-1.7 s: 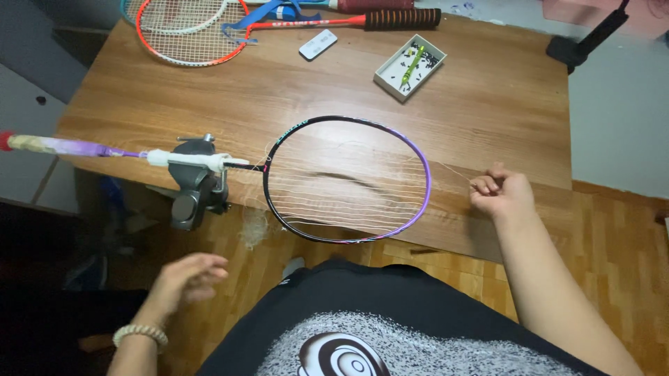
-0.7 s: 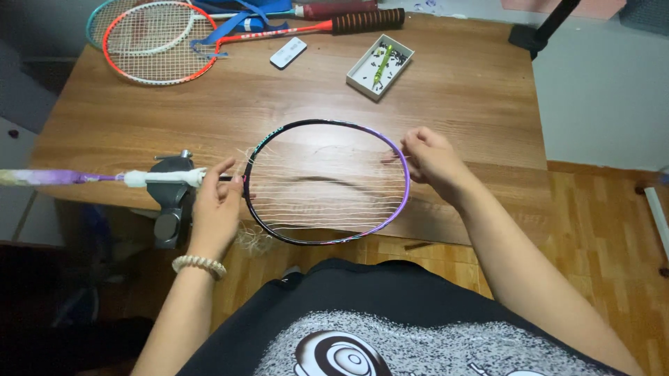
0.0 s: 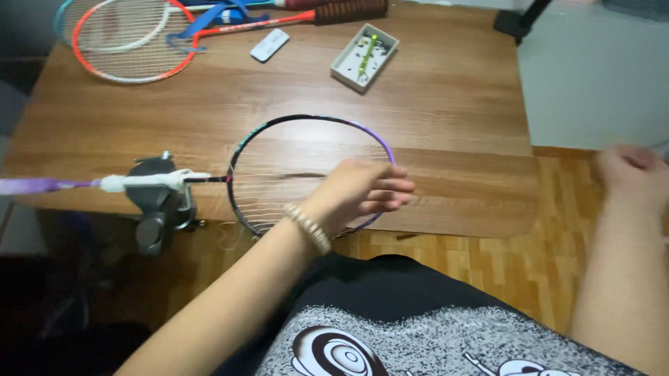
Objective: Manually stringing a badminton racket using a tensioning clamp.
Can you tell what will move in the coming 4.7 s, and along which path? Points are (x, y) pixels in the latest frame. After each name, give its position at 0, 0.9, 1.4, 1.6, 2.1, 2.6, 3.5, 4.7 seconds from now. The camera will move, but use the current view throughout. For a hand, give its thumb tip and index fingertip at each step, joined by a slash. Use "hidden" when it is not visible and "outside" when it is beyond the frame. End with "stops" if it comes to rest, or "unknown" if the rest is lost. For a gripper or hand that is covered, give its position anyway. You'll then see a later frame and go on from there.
thin white badminton string: (418, 159) (511, 160) (403, 167) (482, 177) (425, 159) (409, 197) (422, 185) (488, 146)
left hand: (391, 164)/(401, 172) (443, 163)/(439, 166) (463, 270)/(486, 286) (444, 189)/(449, 191) (412, 164)/(426, 165) (428, 265)/(431, 273) (472, 273)/(490, 285) (397, 134)/(422, 135)
right hand: (615, 162)/(603, 158) (596, 154)/(596, 152) (440, 168)/(429, 172) (552, 141)/(553, 133) (442, 150)/(439, 153) (461, 165)/(455, 176) (439, 160)/(433, 176) (576, 158)/(570, 146)

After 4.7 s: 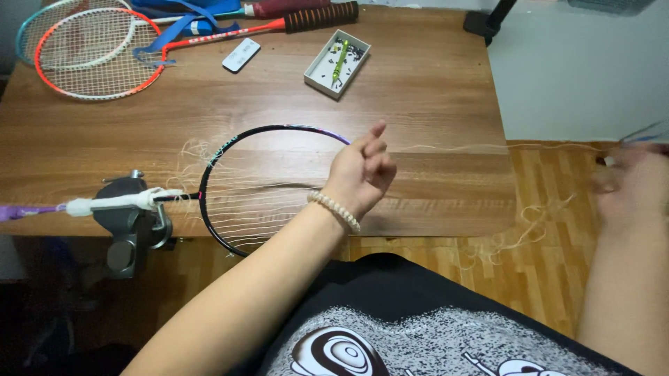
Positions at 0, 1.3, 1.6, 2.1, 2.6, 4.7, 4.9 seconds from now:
thin white badminton string: (470, 147) (441, 181) (438, 135) (382, 173) (380, 156) (452, 215) (421, 193)
left hand: (379, 139)/(404, 139) (416, 194)/(420, 206) (368, 141)/(389, 140) (391, 177)/(400, 190) (256, 139)/(251, 130) (389, 143)/(406, 150) (430, 252)/(449, 269)
right hand: (556, 155)/(550, 144) (469, 133)/(465, 126) (475, 140)/(469, 134) (388, 154)/(380, 164) (398, 149)/(395, 161) (607, 336)/(608, 344) (503, 275)/(504, 279)

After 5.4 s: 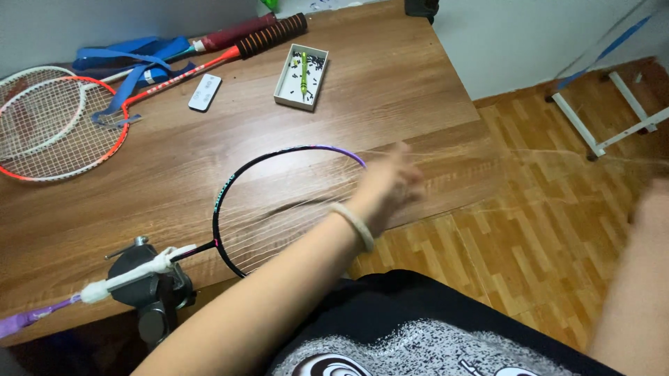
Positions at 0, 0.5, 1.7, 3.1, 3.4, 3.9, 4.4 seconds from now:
thin white badminton string: (491, 153) (397, 182) (402, 160) (407, 167) (406, 167) (410, 165) (446, 150)
left hand: (399, 149)/(410, 167) (469, 277)/(475, 285) (195, 208)/(202, 209) (136, 219)/(144, 222) (132, 208)/(148, 205) (136, 215)/(160, 212) (326, 174)/(341, 176)
right hand: (579, 147)/(587, 142) (429, 173)/(424, 185) (430, 147)/(430, 157) (431, 166)/(431, 174) (431, 166)/(433, 174) (437, 154)/(438, 164) (560, 142)/(555, 144)

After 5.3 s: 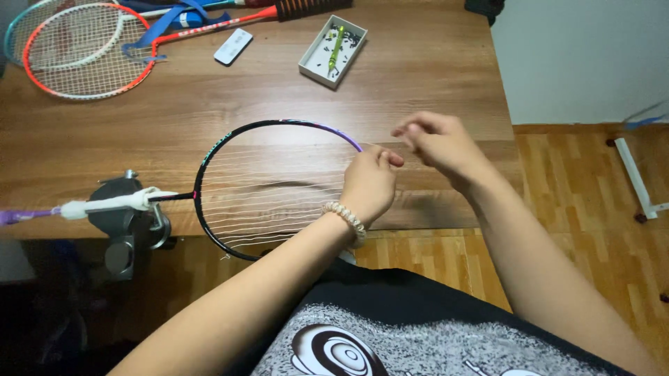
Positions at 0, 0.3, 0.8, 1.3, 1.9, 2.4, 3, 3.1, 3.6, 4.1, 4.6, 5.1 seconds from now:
thin white badminton string: (385, 145) (365, 146) (357, 144) (354, 141) (339, 136) (329, 138) (244, 135) (219, 138) (296, 151) (289, 146) (290, 146) (294, 144)
left hand: (385, 151)/(400, 161) (383, 154)/(393, 166) (382, 159)/(391, 165) (381, 156)/(392, 161) (326, 129)/(321, 136) (329, 138)/(322, 140) (242, 135)/(235, 134) (215, 139)/(210, 137) (196, 156)/(204, 143) (192, 153)/(203, 146) (188, 149)/(209, 144) (185, 147)/(207, 140)
right hand: (407, 134)/(397, 131) (361, 125)/(360, 127) (341, 123)/(345, 128) (339, 126)/(342, 130) (341, 132)/(342, 131) (336, 135)/(333, 123) (245, 134)/(252, 132) (219, 138)/(226, 136) (214, 139)/(219, 136) (208, 152)/(211, 151) stops

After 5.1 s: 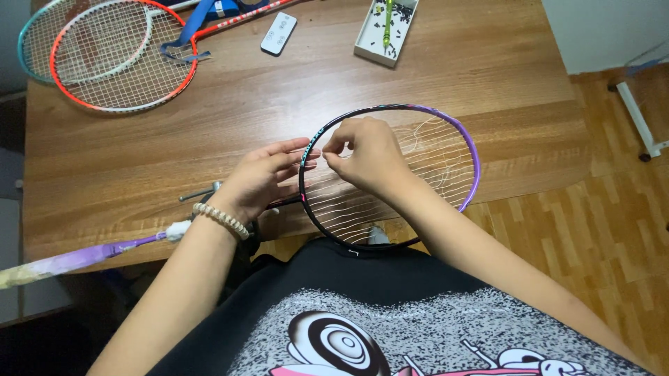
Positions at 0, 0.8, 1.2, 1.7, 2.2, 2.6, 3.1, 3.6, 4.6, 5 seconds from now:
thin white badminton string: (418, 139) (419, 144) (300, 153) (194, 177) (229, 172) (180, 211) (202, 146) (160, 128) (199, 159) (152, 138)
left hand: (300, 152)/(311, 143) (305, 145)/(312, 149) (285, 130)/(284, 133) (59, 158)/(51, 152) (225, 164)/(250, 177) (234, 142)/(244, 158) outside/(7, 125) (99, 134)/(119, 132) (158, 130)/(166, 130) outside/(22, 107)
right hand: (327, 155)/(331, 154) (317, 158)/(325, 153) (302, 160)/(309, 143) (259, 166)/(266, 166) (252, 158)/(251, 163) (189, 211)/(188, 208) (260, 153)/(260, 143) (215, 177)/(206, 170) (239, 183)/(225, 184) (259, 124)/(237, 125)

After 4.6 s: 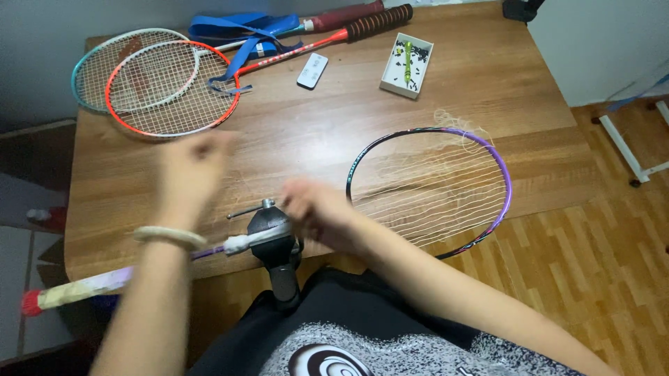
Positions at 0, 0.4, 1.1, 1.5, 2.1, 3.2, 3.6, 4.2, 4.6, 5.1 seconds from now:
thin white badminton string: (261, 178) (219, 159) (223, 168) (221, 161) (217, 169) (228, 165) (225, 180) (264, 174) stops
left hand: (228, 151)/(233, 152) (83, 136)/(102, 133) (113, 113)/(123, 101) (289, 169)/(294, 176) (303, 181)/(301, 189) (276, 182)/(282, 188) (105, 196)/(113, 189) (343, 186)/(344, 196) (364, 176)/(370, 178) (341, 169)/(344, 176)
right hand: (296, 199)/(284, 201) (320, 145)/(298, 146) (327, 149)/(316, 142) (241, 258)/(228, 259) (256, 243)/(242, 244) (601, 148)/(593, 140) (540, 143)/(521, 172) (503, 120)/(491, 127) (505, 122)/(499, 128) (563, 117)/(560, 123)

